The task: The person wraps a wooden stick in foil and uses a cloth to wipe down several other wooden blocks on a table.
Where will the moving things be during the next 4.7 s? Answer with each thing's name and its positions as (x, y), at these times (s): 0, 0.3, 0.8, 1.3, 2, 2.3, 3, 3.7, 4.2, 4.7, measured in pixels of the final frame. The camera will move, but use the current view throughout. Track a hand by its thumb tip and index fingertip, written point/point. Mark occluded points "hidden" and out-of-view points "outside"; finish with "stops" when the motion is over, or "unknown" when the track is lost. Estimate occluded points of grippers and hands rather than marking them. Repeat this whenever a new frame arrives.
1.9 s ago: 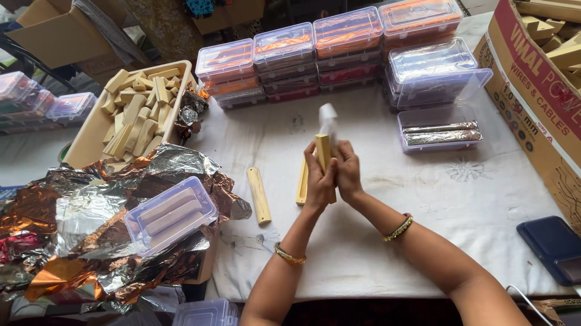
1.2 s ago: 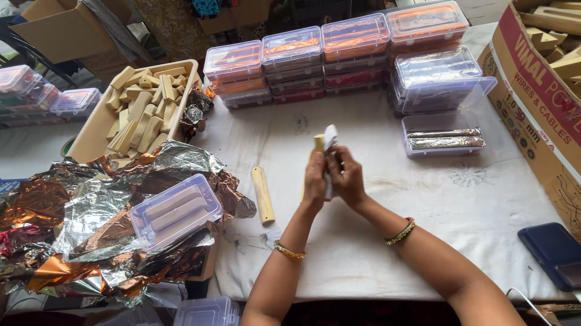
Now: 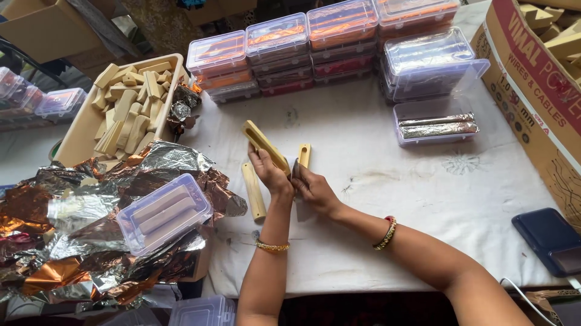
grooved wooden block: (267, 149) (280, 146) (340, 164) (336, 162) (338, 173) stops
grooved wooden block: (302, 167) (302, 167) (302, 167) (302, 167) (303, 163) (316, 144) (316, 145) (317, 145) (334, 151) (272, 146)
white cloth: (298, 177) (295, 170) (344, 126) (341, 129) (328, 133) (301, 155) (328, 135) (327, 141) (344, 133) (292, 162)
left hand: (263, 149)/(258, 136) (284, 151)/(274, 136) (333, 158)/(343, 149) (336, 160)/(340, 147) (308, 164)/(295, 139) (302, 154)/(310, 146) (320, 154)/(311, 135) (318, 150)/(313, 134) (335, 155)/(332, 137) (268, 146)/(271, 136)
right hand: (295, 180)/(292, 172) (300, 178)/(291, 155) (346, 128)/(343, 112) (341, 129)/(335, 125) (333, 148)/(327, 126) (308, 166)/(298, 144) (331, 146)/(316, 142) (327, 148)/(322, 137) (343, 141)/(329, 135) (302, 170)/(297, 161)

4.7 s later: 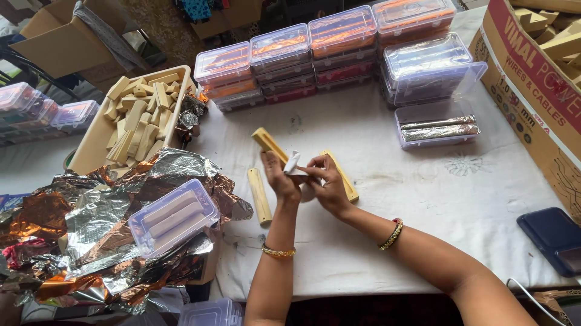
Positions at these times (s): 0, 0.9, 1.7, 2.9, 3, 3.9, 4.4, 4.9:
grooved wooden block: (275, 153) (302, 152) hidden (275, 171) (275, 169) (342, 185) (330, 167) (283, 160)
white cloth: (295, 168) (306, 161) (310, 156) (296, 175) (293, 176) (346, 135) (338, 152) (303, 175)
left hand: (271, 154)/(274, 144) (293, 155)/(299, 143) (300, 158)/(303, 155) (260, 169)/(273, 160) (263, 168)/(279, 159) (346, 171)/(348, 168) (338, 167)/(330, 148) (273, 156)/(285, 148)
right hand: (305, 177)/(300, 168) (309, 175)/(310, 167) (315, 164)/(308, 161) (296, 186)/(293, 175) (296, 186)/(293, 173) (354, 129)/(346, 128) (337, 144)/(332, 133) (312, 180)/(301, 168)

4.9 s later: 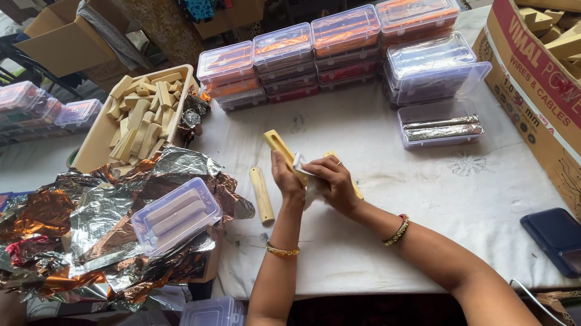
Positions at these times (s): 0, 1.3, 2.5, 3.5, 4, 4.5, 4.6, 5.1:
grooved wooden block: (345, 176) (345, 176) (310, 160) (309, 160) (318, 163) (316, 160) (316, 160) (309, 160)
grooved wooden block: (285, 157) (294, 160) (302, 158) (305, 162) (315, 169) (316, 167) (316, 167) (309, 166)
white cloth: (305, 172) (372, 131) (374, 146) stops
left hand: (275, 153)/(287, 145) (281, 148)/(291, 142) (301, 152)/(307, 147) (301, 148)/(297, 140) (302, 159)/(303, 148) (300, 167)/(299, 154) (301, 167)/(299, 154) (299, 164)/(293, 151)
right hand: (314, 177)/(303, 165) (342, 150)/(333, 134) (308, 169)/(310, 140) (308, 178)/(308, 147) (323, 176)/(318, 153) (334, 175)/(330, 155) (334, 173)/(330, 155) (323, 171)/(316, 151)

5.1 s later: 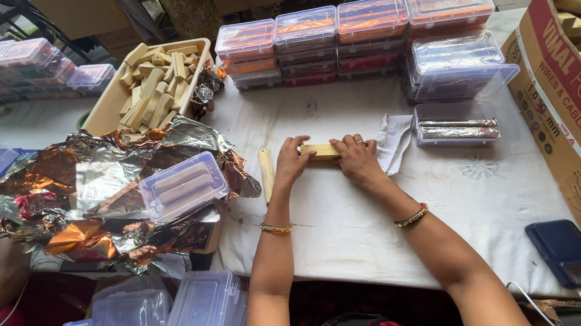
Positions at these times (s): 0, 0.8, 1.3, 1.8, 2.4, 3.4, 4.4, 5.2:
grooved wooden block: (325, 148) (336, 143) (336, 143) (336, 143) (336, 143) (336, 143) (351, 131) (346, 132)
grooved wooden block: (324, 154) (337, 150) (337, 150) (337, 150) (337, 150) (337, 150) (348, 136) (344, 140)
silver and copper foil sheet: hidden (229, 172) (240, 183) (251, 175) (318, 107) (315, 102) (290, 109) (345, 121)
left hand: (313, 151)/(308, 137) (275, 142)/(240, 133) (255, 140)/(213, 137) (243, 143)/(222, 140) (264, 127)/(258, 116) (317, 138)/(319, 117) (300, 143)/(303, 128) (330, 163)/(342, 156)
right hand: (336, 160)/(332, 140) (259, 201)/(256, 180) (261, 207)/(260, 190) (281, 172)/(279, 157) (348, 131)/(347, 130) (346, 138)/(342, 127) (363, 139)/(360, 111) (357, 145)/(351, 120)

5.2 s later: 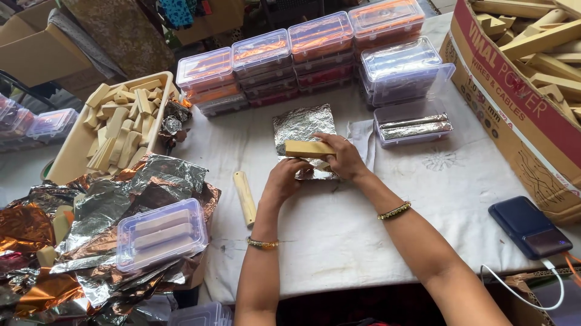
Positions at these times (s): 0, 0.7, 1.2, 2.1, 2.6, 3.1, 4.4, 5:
grooved wooden block: (310, 145) (302, 158) (297, 168) (296, 165) (294, 163) hidden hidden hidden
grooved wooden block: (310, 152) (303, 166) (298, 175) (298, 170) hidden hidden hidden hidden
silver and copper foil sheet: (305, 136) (287, 146) (287, 146) (285, 150) (286, 150) (290, 150) (289, 159) (292, 161)
left hand: (301, 176)/(311, 167) (287, 178)/(286, 172) (281, 194)/(280, 180) (272, 186)/(269, 180) (274, 181)/(268, 177) (272, 177)/(267, 174) (275, 173)/(271, 174) (273, 172)/(271, 175)
right hand: (323, 156)/(313, 133) (321, 164)/(306, 144) (315, 171)/(293, 151) (315, 178)/(306, 147) (321, 165)/(321, 161) (318, 161)/(321, 160) stops

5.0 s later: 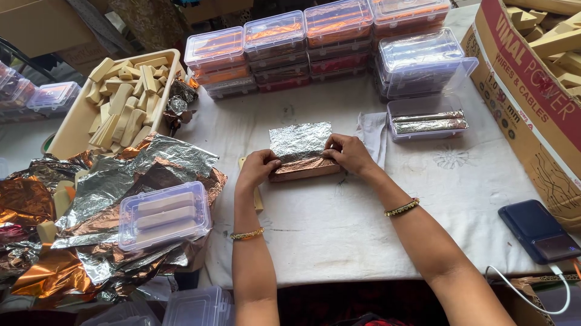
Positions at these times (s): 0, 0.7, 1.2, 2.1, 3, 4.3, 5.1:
left hand: (280, 161)/(277, 164) (281, 162)/(278, 164) (289, 169)/(293, 161) (287, 171)/(285, 162) (284, 162)/(279, 161) (297, 159)/(296, 153) (289, 169)/(290, 155)
right hand: (323, 152)/(326, 150) (318, 174)/(314, 163) (316, 175)/(312, 159) (326, 166)/(325, 155) (325, 150)/(329, 148) (326, 166)/(324, 148) (327, 161)/(330, 146)

